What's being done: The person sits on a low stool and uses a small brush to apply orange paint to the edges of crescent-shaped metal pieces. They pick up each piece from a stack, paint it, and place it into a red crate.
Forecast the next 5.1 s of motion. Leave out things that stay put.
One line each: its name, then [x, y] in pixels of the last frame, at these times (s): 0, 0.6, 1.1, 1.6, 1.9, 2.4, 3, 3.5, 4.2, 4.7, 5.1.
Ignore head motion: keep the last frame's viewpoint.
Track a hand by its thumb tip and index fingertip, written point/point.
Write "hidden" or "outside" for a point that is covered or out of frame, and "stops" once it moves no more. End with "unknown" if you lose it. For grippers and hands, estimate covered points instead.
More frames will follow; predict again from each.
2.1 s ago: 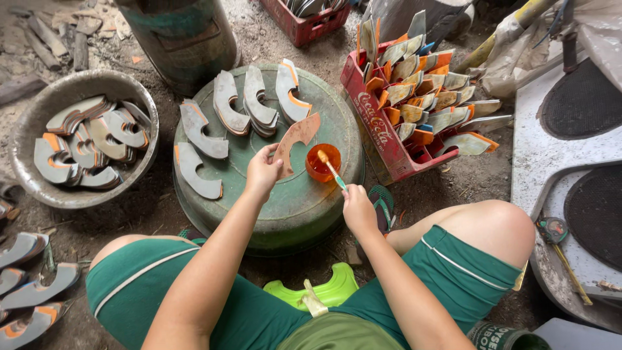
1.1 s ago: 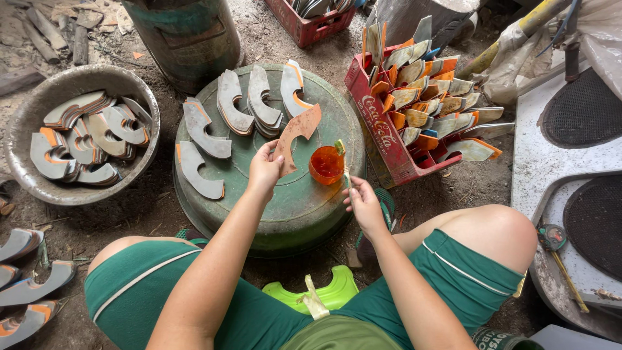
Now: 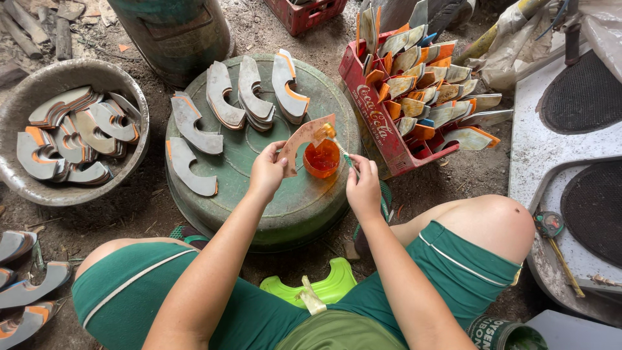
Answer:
crescent-shaped orange-faced piece: [303, 135] [304, 148] [298, 142] [302, 143] [302, 144] [301, 146] [303, 145] [303, 146] [305, 141] [300, 141] [304, 145]
green and white toothbrush: [344, 153] [339, 155] [324, 166] [341, 159] [345, 162] [334, 162] [315, 171] [333, 161] [331, 160] [322, 166] [332, 158]
left hand: [287, 158]/[288, 143] [285, 168]/[287, 153] [282, 168]/[281, 153] [282, 167]/[282, 152] [282, 168]/[281, 153] [282, 168]/[283, 152] [282, 166]/[281, 155] [286, 166]/[286, 157] [284, 164]/[284, 154] [283, 162]/[283, 153] [286, 165]/[285, 158]
right hand: [349, 170]/[350, 157] [343, 173]/[344, 161] [341, 179]/[340, 167] [345, 176]/[346, 164] [346, 177]/[346, 166] [344, 178]/[343, 166] [330, 185]/[329, 172] [339, 178]/[338, 166] [336, 179]/[337, 168] [333, 182]/[333, 170] [337, 175]/[336, 164]

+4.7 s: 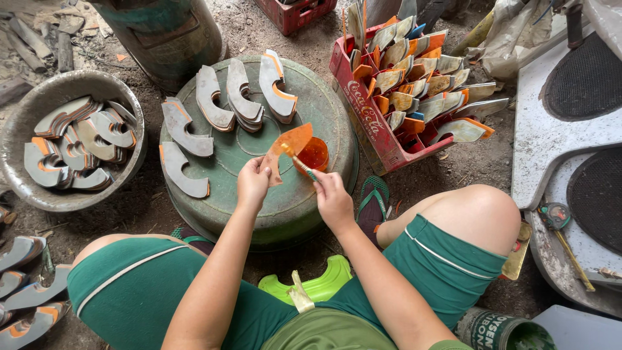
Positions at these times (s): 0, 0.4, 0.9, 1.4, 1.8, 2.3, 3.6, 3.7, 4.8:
crescent-shaped orange-faced piece: [286, 144] [289, 148] [269, 144] [274, 150] [282, 146] [288, 150] [295, 162] [297, 161] [285, 134]
green and white toothbrush: [305, 168] [315, 160] [330, 156] [321, 161] [340, 157] [341, 166] [319, 158] [313, 165] [325, 134]
left hand: [269, 166]/[270, 157] [271, 169]/[271, 162] [255, 166]/[258, 158] [268, 171]/[259, 157] [266, 175]/[267, 157] [272, 176]/[274, 159] [263, 182]/[278, 166] [262, 182]/[277, 165] [249, 159]/[264, 138]
right hand: [318, 183]/[317, 171] [321, 176]/[320, 165] [342, 170]/[339, 161] [334, 158]/[334, 160] [355, 161]/[354, 153] [350, 178]/[346, 172] [332, 172]/[331, 163] [329, 174]/[327, 165] [337, 148]/[333, 137]

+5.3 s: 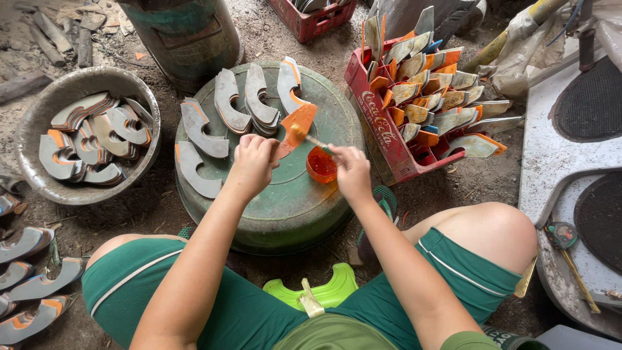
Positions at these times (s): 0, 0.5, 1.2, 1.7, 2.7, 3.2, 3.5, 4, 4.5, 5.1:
crescent-shaped orange-faced piece: [294, 131] [293, 134] [291, 126] [288, 124] [320, 159] [284, 142] [287, 140] [287, 137] [289, 140] [306, 134]
green and white toothbrush: [322, 146] [309, 164] [315, 152] [325, 120] [321, 127] [345, 156] [329, 165] [342, 180] [341, 180] [317, 166]
left hand: [276, 164]/[276, 143] [269, 160]/[269, 143] [277, 160]/[266, 137] [304, 155]/[270, 130] [293, 177]/[299, 140] [274, 170]/[256, 149] [280, 170]/[262, 151] [287, 169]/[262, 153] [287, 173]/[264, 154] [298, 166]/[282, 149]
right hand: [338, 158]/[332, 148] [337, 164]/[323, 158] [345, 160]/[333, 148] [305, 144]/[306, 147] [326, 153]/[325, 153] [351, 157]/[363, 161] [339, 163]/[342, 164] [349, 189]/[356, 187] [347, 190]/[356, 186] [325, 179]/[333, 175]

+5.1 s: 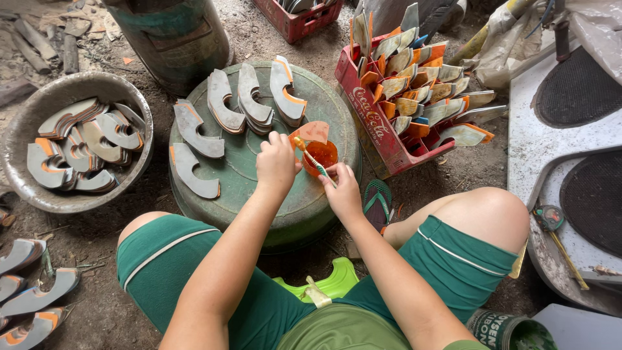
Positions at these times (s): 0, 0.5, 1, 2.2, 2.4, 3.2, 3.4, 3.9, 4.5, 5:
crescent-shaped orange-faced piece: [304, 132] [304, 134] [306, 130] [298, 129] [295, 125] [300, 130] [299, 132] [301, 128] [312, 151] [317, 153]
green and white toothbrush: [316, 163] [333, 148] [316, 155] [330, 144] [327, 154] [306, 162] [325, 144] [362, 134] [362, 110] [344, 107]
left hand: [297, 164]/[281, 148] [297, 163]/[281, 144] [295, 160]/[281, 141] [291, 159]/[275, 141] [289, 158]/[270, 139] [289, 157]/[275, 141] [291, 160]/[275, 140] [300, 160]/[278, 136] [300, 152]/[307, 160] [307, 157]/[307, 154]
right hand: [324, 175]/[332, 171] [328, 165]/[336, 166] [325, 168]/[332, 166] [330, 159]/[338, 160] [334, 166]/[341, 166] [314, 169]/[321, 166] [327, 159]/[333, 158] [361, 148]/[370, 146] [345, 143]/[362, 128] [325, 140]/[332, 141]

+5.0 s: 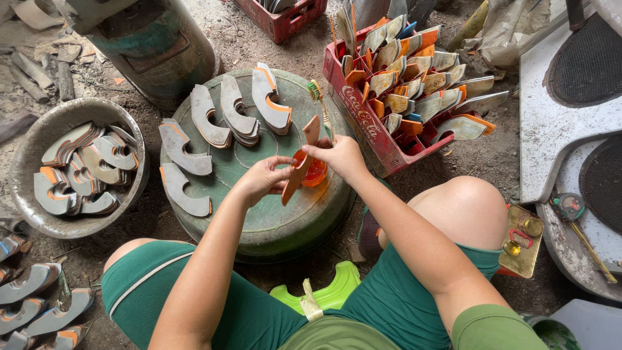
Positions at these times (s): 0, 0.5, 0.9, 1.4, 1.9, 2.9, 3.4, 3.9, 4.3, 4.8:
crescent-shaped orange-faced piece: [302, 162] [306, 151] [313, 135] [267, 140] [279, 148] [286, 146] [287, 148] [297, 149] [303, 153] [307, 160]
green and white toothbrush: [325, 113] [332, 102] [318, 110] [331, 136] [320, 160] [334, 161] [334, 161] [328, 158] [322, 168] [332, 149]
left hand: [292, 168]/[294, 163] [297, 151]/[280, 130] [290, 162]/[293, 142] [268, 175]/[257, 155] [275, 182]/[267, 158] [280, 182]/[271, 157] [278, 183]/[271, 161] [280, 186]/[278, 166] [278, 185]/[282, 165] [275, 188]/[284, 168]
right hand: [307, 150]/[317, 148] [313, 134]/[325, 140] [304, 140]/[323, 149] [331, 149]/[350, 144] [330, 163]/[334, 161] [346, 172]/[347, 167] [345, 170]/[343, 167] [345, 166]/[347, 160] [345, 166]/[345, 164] [346, 160]/[347, 155]

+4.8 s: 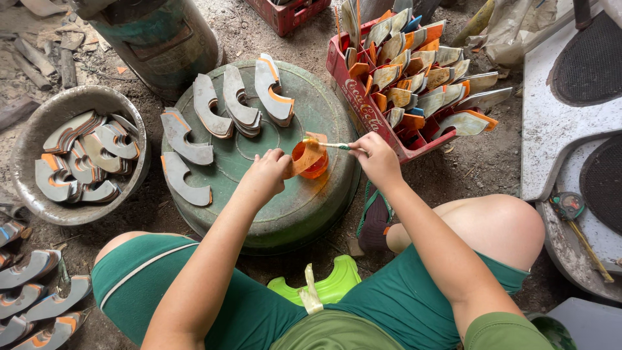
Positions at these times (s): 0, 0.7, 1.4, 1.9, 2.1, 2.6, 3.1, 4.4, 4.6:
crescent-shaped orange-faced piece: [309, 156] [303, 148] [309, 152] [292, 142] [292, 144] [295, 142] [303, 148] [280, 146] [284, 140]
green and white toothbrush: [334, 145] [332, 153] [334, 143] [322, 158] [317, 161] [320, 158] [339, 135] [312, 156] [318, 154]
left hand: [276, 183]/[286, 163] [277, 183]/[282, 155] [276, 177]/[284, 159] [279, 175]/[277, 150] [280, 178]/[277, 155] [279, 174]/[276, 158] [282, 178]/[280, 164] [269, 144]/[286, 144] [276, 141]/[290, 140]
right hand: [348, 156]/[349, 151] [348, 159]/[349, 154] [350, 151]/[352, 144] [340, 165]/[338, 159] [340, 165]/[337, 159] [338, 162]/[339, 160] [353, 145]/[355, 141] [323, 157]/[324, 152] [325, 154]/[323, 144]

